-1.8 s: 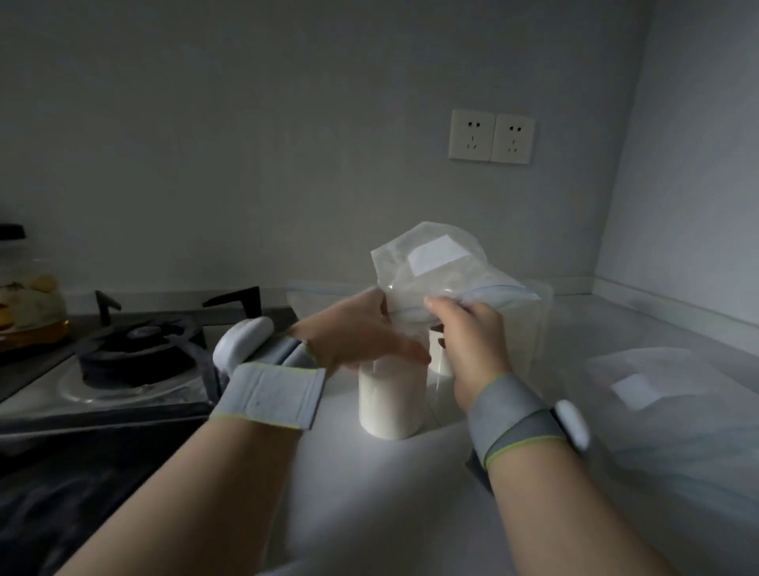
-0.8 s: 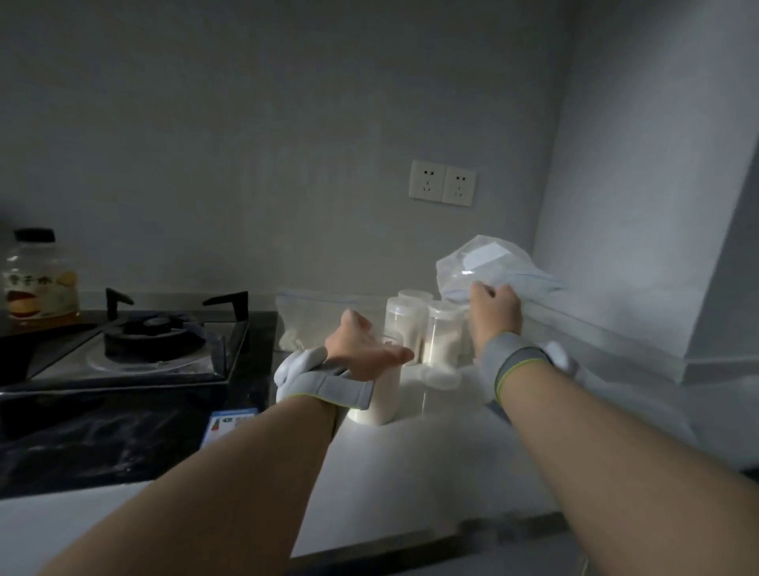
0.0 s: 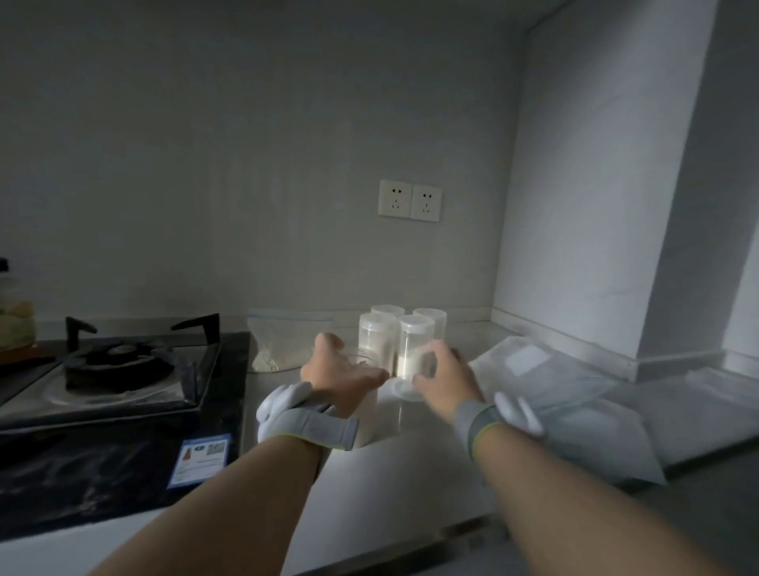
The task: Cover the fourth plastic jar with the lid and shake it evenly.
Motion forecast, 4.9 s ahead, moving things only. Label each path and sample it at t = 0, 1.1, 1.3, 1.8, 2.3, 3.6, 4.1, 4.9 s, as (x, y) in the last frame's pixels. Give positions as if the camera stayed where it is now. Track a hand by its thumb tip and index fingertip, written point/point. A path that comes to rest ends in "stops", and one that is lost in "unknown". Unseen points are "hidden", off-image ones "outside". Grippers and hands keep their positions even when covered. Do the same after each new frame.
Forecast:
clear plastic jar of white powder: (356, 398) (317, 365) (326, 364) (329, 365) (325, 362) (355, 361) stops
translucent round jar lid: (407, 390) (376, 396) (375, 396) (371, 397) (372, 353) (364, 337) stops
left hand: (385, 367)/(343, 345) (343, 374)/(299, 366) (356, 377)/(308, 368) (354, 380)/(305, 376) (350, 376)/(313, 361) (366, 387)/(345, 338) (367, 386)/(346, 336) (373, 386)/(356, 347)
right hand: (418, 373)/(424, 349) (362, 397)/(386, 373) (360, 398)/(385, 376) (356, 398)/(380, 374) (355, 357)/(376, 333) (366, 331)/(370, 331) (360, 332)/(372, 334) (361, 338)/(372, 332)

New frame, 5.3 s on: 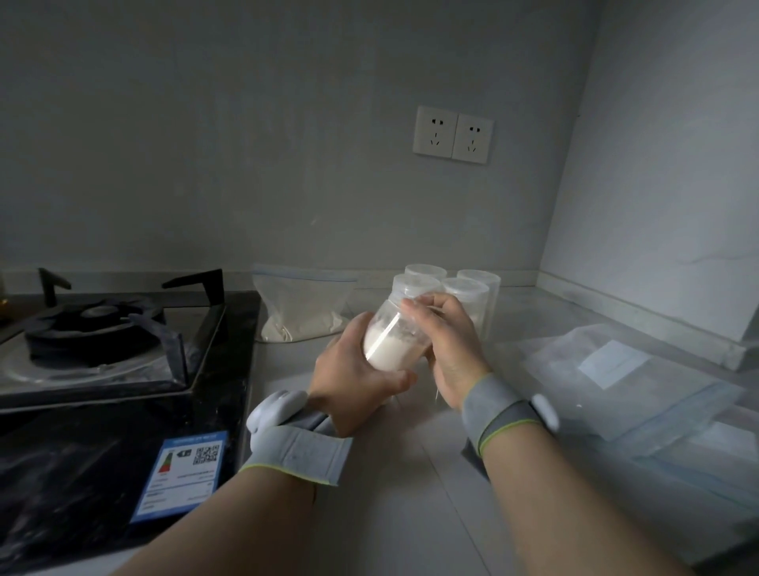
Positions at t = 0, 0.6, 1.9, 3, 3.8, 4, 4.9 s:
clear plastic jar of white powder: (395, 340) (398, 341) (398, 336) (403, 339) (414, 345) (440, 346) (507, 326)
translucent round jar lid: (412, 306) (413, 308) (411, 306) (416, 306) (420, 310) (445, 312) (510, 294)
left hand: (419, 375)/(391, 317) (426, 375)/(393, 321) (424, 374)/(391, 323) (428, 378)/(394, 322) (437, 372)/(397, 324) (446, 375)/(414, 337) (425, 288)/(395, 286)
right hand: (390, 301)/(414, 303) (396, 300)/(414, 299) (403, 295)/(415, 301) (399, 292)/(428, 308) (381, 316)/(430, 277) (399, 332)/(444, 301) (503, 339)/(523, 325)

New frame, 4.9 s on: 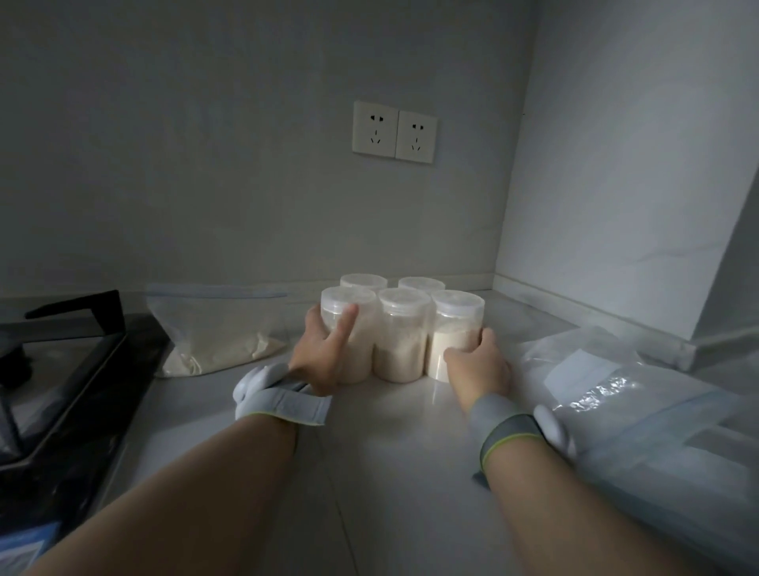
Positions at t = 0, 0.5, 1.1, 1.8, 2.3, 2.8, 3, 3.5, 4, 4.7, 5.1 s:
empty clear plastic jar: (363, 287) (363, 287) (355, 289) (299, 313) (265, 378) (267, 379) (263, 373) (308, 377) (311, 380) (310, 369) (306, 369)
translucent round jar lid: (363, 280) (363, 280) (355, 277) (302, 273) (265, 321) (265, 333) (260, 330) (329, 354) (335, 356) (325, 338) (318, 336)
left hand: (358, 302)/(329, 299) (348, 252)/(343, 244) (377, 268)/(354, 240) (336, 278)/(315, 250) (304, 338)/(272, 280) (314, 389)/(249, 351) (321, 378)/(253, 350) (315, 417)/(283, 348) (320, 433)/(294, 357) (326, 420)/(292, 360) (324, 418)/(290, 361)
right hand: (450, 354)/(473, 336) (452, 337)/(469, 326) (450, 336)/(463, 324) (451, 339)/(466, 327) (402, 357)/(413, 355) (323, 377)/(324, 380) (312, 349)/(300, 361) (329, 297)/(326, 339) (319, 313)/(334, 333) (319, 312)/(325, 318) (298, 307)/(315, 322)

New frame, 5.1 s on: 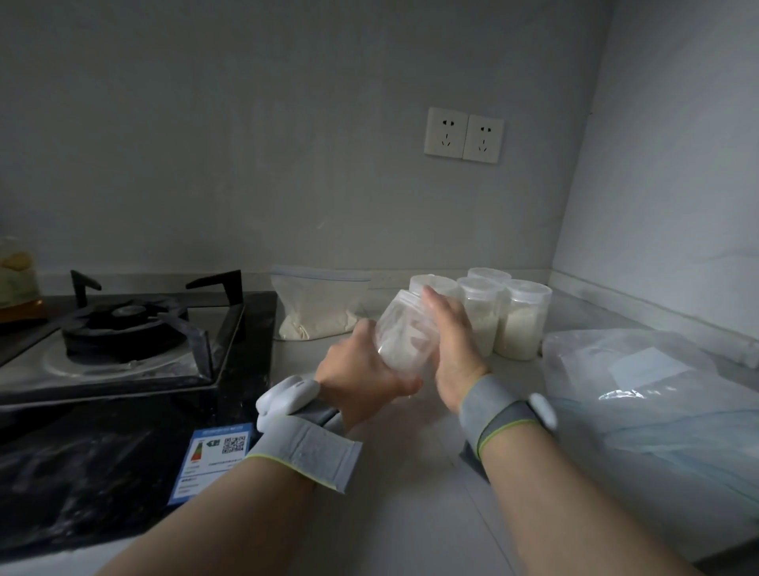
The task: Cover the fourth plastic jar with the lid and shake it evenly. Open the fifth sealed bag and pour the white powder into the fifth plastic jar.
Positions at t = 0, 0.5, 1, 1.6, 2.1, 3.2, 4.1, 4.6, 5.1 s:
translucent round jar lid: (423, 309) (426, 309) (427, 308) (426, 304) (459, 333) hidden (462, 382) stops
clear zip bag of white powder: (319, 305) (319, 305) (319, 305) (319, 305) (319, 305) (333, 307) (319, 344) (341, 413) (339, 398)
left hand: (422, 374)/(390, 330) (423, 376)/(390, 328) (423, 374)/(391, 326) (430, 376)/(396, 331) (427, 360)/(373, 343) (331, 326)/(322, 312) (328, 357)/(333, 340) (318, 336)/(320, 330) (347, 314)/(355, 328)
right hand: (406, 286)/(413, 300) (408, 294)/(431, 311) (404, 282)/(423, 303) (398, 299)/(428, 283) (476, 300)/(457, 322) (446, 346)/(446, 344) (429, 357)/(425, 353) (374, 344)/(377, 365) (351, 328)/(347, 332)

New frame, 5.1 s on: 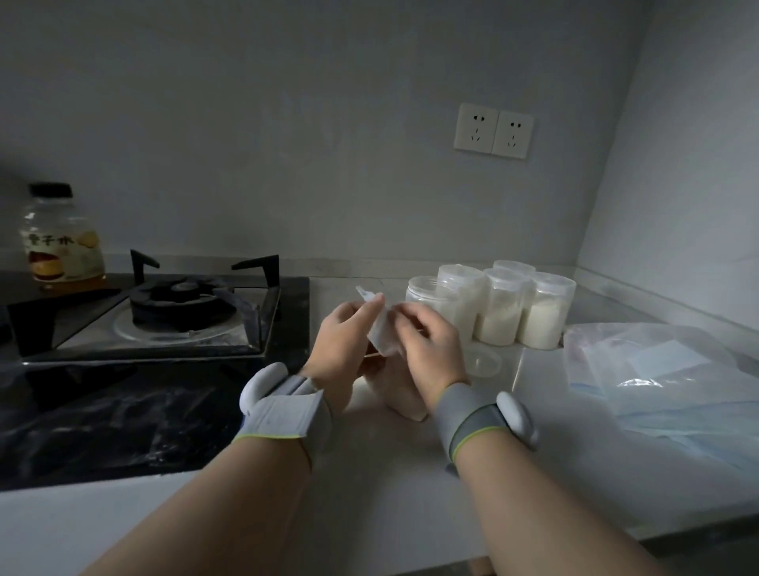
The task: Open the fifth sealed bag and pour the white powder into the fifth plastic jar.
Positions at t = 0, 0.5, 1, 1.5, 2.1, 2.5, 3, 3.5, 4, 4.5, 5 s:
clear zip bag of white powder: (389, 359) (389, 358) (396, 359) (393, 358) (398, 358) (388, 346) (375, 344) (375, 350) (371, 349) (374, 352) (400, 348)
left hand: (384, 295)/(390, 308) (383, 312)/(391, 318) (392, 314)/(397, 321) (390, 310)/(394, 321) (397, 311)/(401, 322) (343, 290)/(352, 292) (320, 298)/(330, 298) (332, 300)/(339, 299) (324, 291)/(336, 292) (344, 298)/(346, 286) (365, 312)/(387, 320)
right hand: (387, 309)/(385, 311) (382, 310)/(385, 317) (393, 311)/(395, 330) (378, 309)/(391, 323) (401, 318)/(406, 328) (435, 307)/(438, 318) (395, 291)/(416, 295) (379, 321)/(384, 326) (375, 301)/(389, 313) (390, 315)/(383, 323) (438, 292)/(428, 291)

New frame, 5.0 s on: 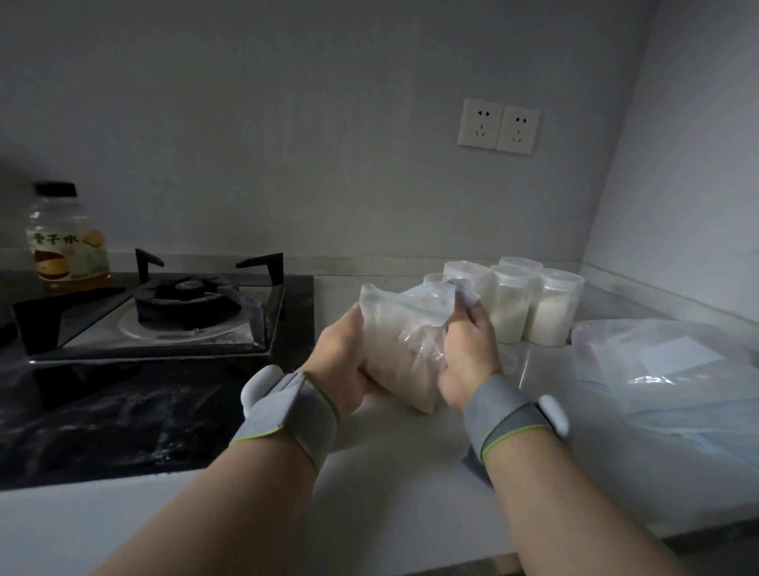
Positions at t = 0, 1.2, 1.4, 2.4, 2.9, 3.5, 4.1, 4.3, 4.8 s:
empty clear plastic jar: (445, 303) (445, 303) (442, 321) (422, 320) stops
clear zip bag of white powder: (407, 344) (332, 281) (324, 284) (360, 232) (373, 234) (388, 267) (386, 271) (388, 274) (400, 278)
left hand: (371, 309)/(392, 317) (346, 306)/(355, 286) (329, 299)/(338, 285) (336, 229)/(310, 218) (342, 230)/(327, 210) (347, 240)/(359, 244) (329, 226)/(355, 235) (355, 236)/(386, 254) (412, 326)/(422, 293)
right hand: (444, 288)/(435, 288) (399, 299)/(414, 301) (429, 301)/(477, 290) (412, 288)/(443, 258) (389, 267)/(395, 278) (414, 271)/(428, 291) (414, 270)/(427, 291) (418, 275)/(429, 294) (429, 274)/(442, 293)

